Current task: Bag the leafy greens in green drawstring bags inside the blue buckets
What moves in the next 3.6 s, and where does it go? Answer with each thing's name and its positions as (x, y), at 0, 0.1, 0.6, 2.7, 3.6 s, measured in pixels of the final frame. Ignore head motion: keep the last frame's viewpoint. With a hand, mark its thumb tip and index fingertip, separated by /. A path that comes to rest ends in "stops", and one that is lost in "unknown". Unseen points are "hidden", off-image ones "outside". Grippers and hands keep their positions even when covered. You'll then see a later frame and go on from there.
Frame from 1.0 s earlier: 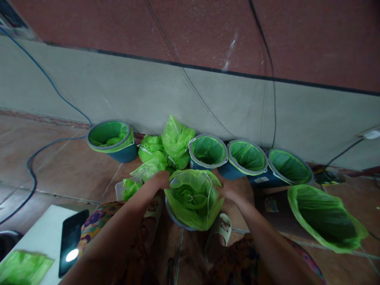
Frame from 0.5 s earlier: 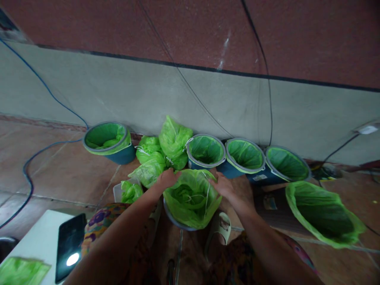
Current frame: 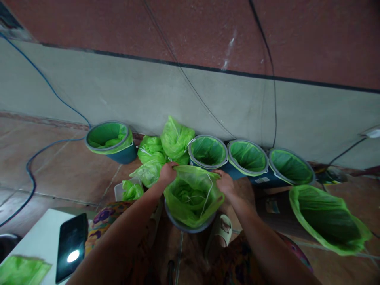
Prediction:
left hand: (173, 172)/(178, 167) (172, 171)/(177, 167) (187, 171)/(181, 171) (169, 176)/(170, 176) (211, 202)/(210, 204)
right hand: (217, 180)/(213, 174) (218, 182)/(214, 176) (211, 169)/(209, 173) (215, 168)/(214, 168) (219, 199)/(224, 206)

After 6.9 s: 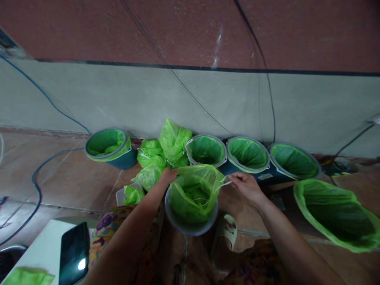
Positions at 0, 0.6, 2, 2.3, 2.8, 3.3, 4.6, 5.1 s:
green drawstring bag: (195, 193) (199, 202) (199, 211) (196, 204) (195, 206) (194, 208) (191, 205) (193, 207)
right hand: (228, 176)/(227, 180) (238, 162)/(233, 165) (212, 161)/(210, 157) (206, 177)/(205, 179) (208, 178)/(203, 180) (205, 182)/(202, 181) (205, 171)/(212, 181) (202, 168)/(199, 176)

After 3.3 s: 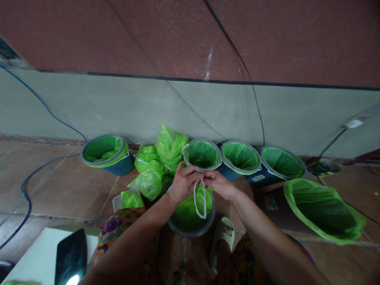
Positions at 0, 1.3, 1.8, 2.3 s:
left hand: (201, 178)/(204, 178) (195, 174)/(193, 184) (203, 184)/(203, 188) unknown
right hand: (202, 183)/(199, 182) (201, 172)/(209, 182) (199, 170)/(196, 178) (198, 188)/(199, 190)

